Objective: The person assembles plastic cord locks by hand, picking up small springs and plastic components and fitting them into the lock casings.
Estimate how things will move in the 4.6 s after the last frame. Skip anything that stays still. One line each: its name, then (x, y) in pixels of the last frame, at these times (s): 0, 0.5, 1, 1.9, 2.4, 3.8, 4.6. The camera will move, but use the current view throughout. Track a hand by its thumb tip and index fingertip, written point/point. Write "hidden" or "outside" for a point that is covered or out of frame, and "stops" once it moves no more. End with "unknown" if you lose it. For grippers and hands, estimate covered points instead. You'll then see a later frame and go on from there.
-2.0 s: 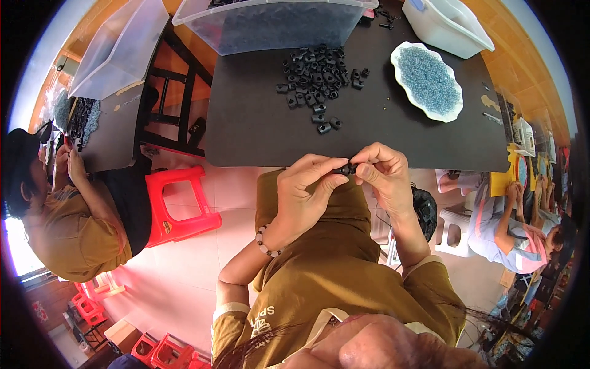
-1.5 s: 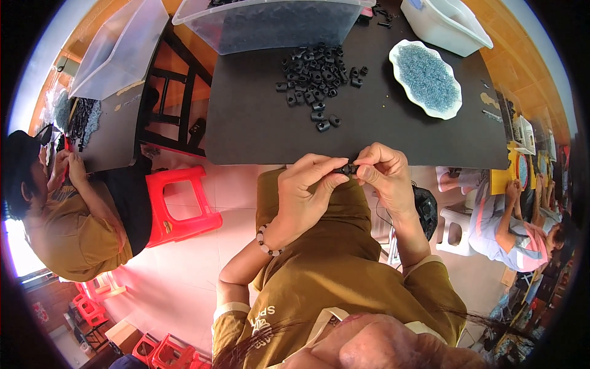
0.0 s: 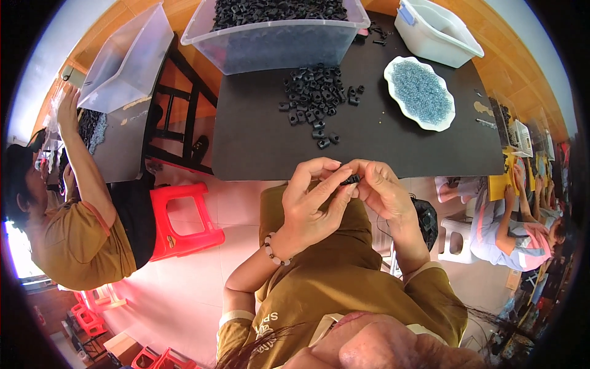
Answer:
black cord lock casing: (353, 101) (353, 101) (353, 101) (353, 101) (353, 101) (327, 150) (324, 153)
left hand: (350, 185)/(350, 170) (346, 190)/(350, 173) (343, 198)/(344, 180) (334, 148)/(333, 145) (336, 150)/(337, 138) (328, 152)/(332, 138) (322, 157)/(323, 144)
right hand: (373, 165)/(342, 170) (365, 170)/(340, 176) (359, 178)/(332, 181) (392, 76)/(394, 82) (374, 88)/(376, 81) (440, 65)/(440, 65) (436, 69)/(439, 72)

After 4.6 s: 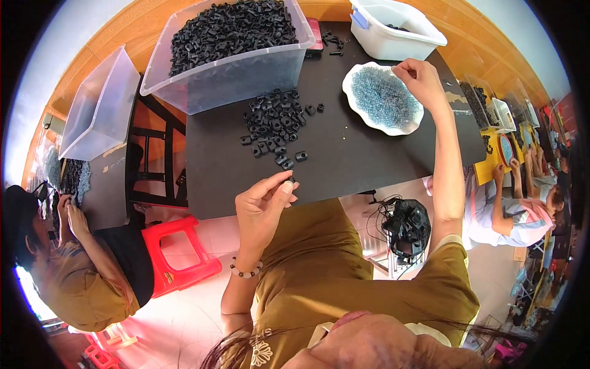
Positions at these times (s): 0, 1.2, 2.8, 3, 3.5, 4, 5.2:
black cord lock casing: (290, 180) (311, 191) (293, 187) (294, 187) (292, 187) (305, 187) (313, 206)
small metal spring: (394, 70) (315, 189) hidden hidden hidden hidden hidden
black cord lock plunger: hidden hidden hidden hidden (303, 115) (317, 163) (320, 203)
left hand: (287, 185)/(288, 172) (310, 198)/(309, 182) (289, 195)/(290, 180) (290, 194)/(291, 180) (288, 194)/(289, 179) (300, 195)/(300, 180) (313, 212)/(310, 197)
right hand: (396, 69)/(400, 72) (322, 187)/(326, 183) (312, 113)/(309, 108) (311, 114)/(307, 109) (312, 111)/(308, 105) (320, 157)/(311, 154) (324, 206)/(324, 201)

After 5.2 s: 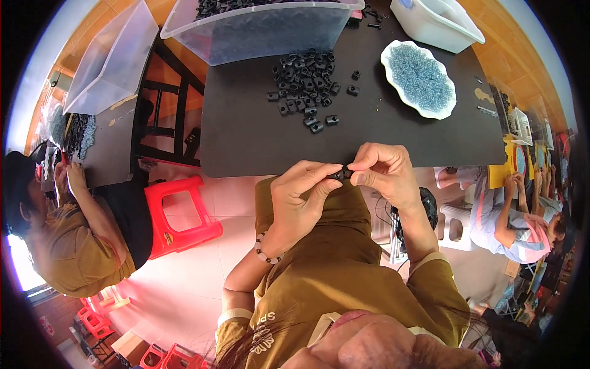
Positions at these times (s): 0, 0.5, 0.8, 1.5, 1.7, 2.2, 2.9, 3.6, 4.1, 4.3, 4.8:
black cord lock casing: (338, 175) (343, 186) (344, 194) (339, 190) (343, 193) hidden hidden hidden hidden hidden hidden
black cord lock plunger: (348, 173) (349, 185) hidden hidden hidden hidden hidden hidden hidden hidden hidden
black cord lock casing: hidden hidden hidden hidden hidden hidden hidden hidden (337, 93) (335, 109) (328, 153)
left hand: (338, 181)/(338, 165) (336, 191)/(340, 176) (335, 197)/(344, 184) (339, 196)/(342, 178) (339, 196)/(348, 180) (314, 168)/(314, 152) (314, 164)/(321, 158) (314, 155)/(319, 148) (319, 148)/(320, 135) (322, 145)/(323, 132) (324, 155)/(331, 146)
right hand: (352, 177)/(352, 171) (349, 188)/(354, 185) (347, 197)/(355, 193) (348, 195)/(332, 186) (351, 195)/(333, 189) (435, 19)/(433, 21) (344, 92)/(338, 79) (342, 91)/(342, 86) (344, 99)/(347, 90) (336, 153)/(336, 144) (402, 88)/(406, 76)

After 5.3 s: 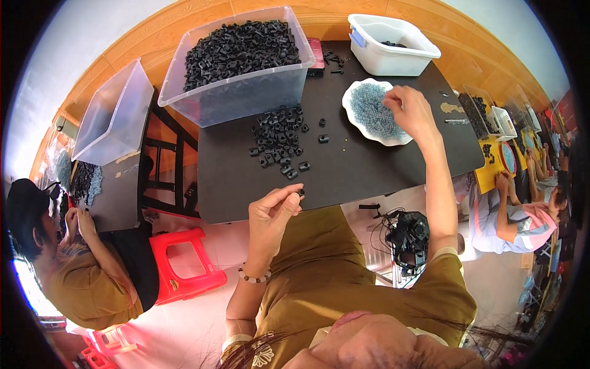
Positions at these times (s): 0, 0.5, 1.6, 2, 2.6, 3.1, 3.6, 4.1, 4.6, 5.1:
black cord lock casing: (301, 192) (294, 195) (301, 195) (314, 178) (310, 174) (307, 171) (313, 187) (315, 196) (314, 211) (307, 216)
small metal spring: hidden hidden hidden (332, 153) (323, 165) (338, 156) (338, 156) (361, 174) (315, 207) (305, 213)
left hand: (297, 196)/(301, 186) (293, 199)/(295, 187) (299, 198)/(301, 187) (314, 181)/(312, 167) (315, 171)/(325, 173) (297, 165)/(311, 161) (309, 190)/(312, 179) (311, 200)/(313, 189) (316, 217)/(314, 202) (308, 220)/(309, 208)
right hand: (389, 101)/(390, 100) (373, 85)/(380, 87) (373, 119)/(372, 124) (340, 144)/(341, 152) (330, 160)/(332, 156) (342, 141)/(345, 139) (388, 111)/(392, 107) (370, 175)/(367, 169) (326, 215)/(325, 208) (317, 219)/(318, 211)

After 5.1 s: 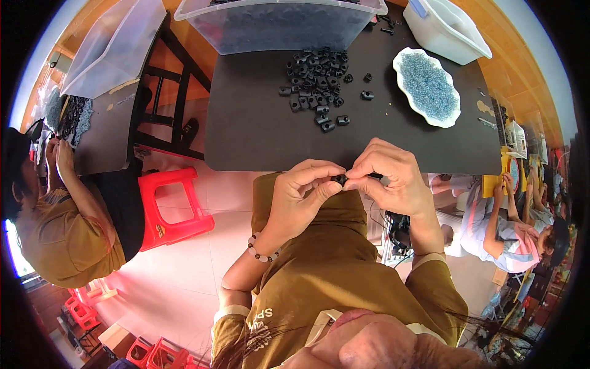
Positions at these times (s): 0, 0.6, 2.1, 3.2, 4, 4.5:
black cord lock casing: (338, 180) (338, 186) (320, 169) (333, 179) (339, 190) (333, 179)
black cord lock plunger: hidden hidden (337, 99) (342, 177) (344, 188) (342, 178)
left hand: (339, 186)/(342, 171) (335, 192)/(340, 178) (318, 177)/(321, 161) (335, 185)/(336, 168) (328, 192)/(334, 179) (335, 187)/(333, 168)
right hand: (350, 186)/(356, 178) (342, 195)/(347, 179) (342, 101)/(346, 96) (343, 180)/(354, 176) (340, 189)/(354, 188) (345, 182)/(348, 174)

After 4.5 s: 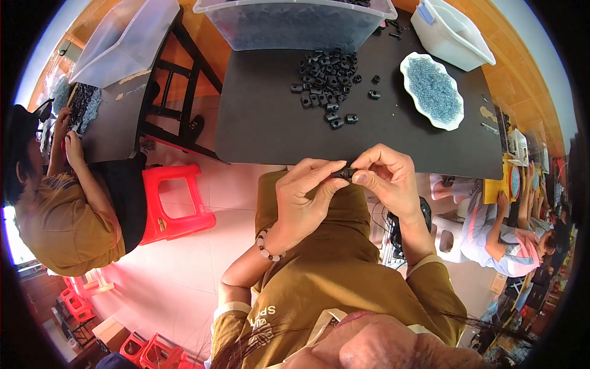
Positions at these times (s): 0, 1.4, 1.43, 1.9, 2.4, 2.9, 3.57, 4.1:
black cord lock casing: (342, 173) (363, 180) (363, 180) (361, 184) (356, 182) (355, 168) (382, 151) hidden
left hand: (344, 181)/(342, 163) (361, 185)/(361, 167) (361, 187)/(362, 167) (356, 193)/(360, 174) (355, 195)/(355, 176) (353, 178)/(350, 163) (331, 147)/(333, 129) (295, 131)/(303, 105)
right hand: (354, 176)/(356, 169) (390, 170)/(356, 167) (390, 171)/(355, 169) (383, 173)/(351, 180) (378, 168)/(346, 179) (390, 160)/(364, 168) (391, 144)/(389, 147) (450, 26)/(450, 24)

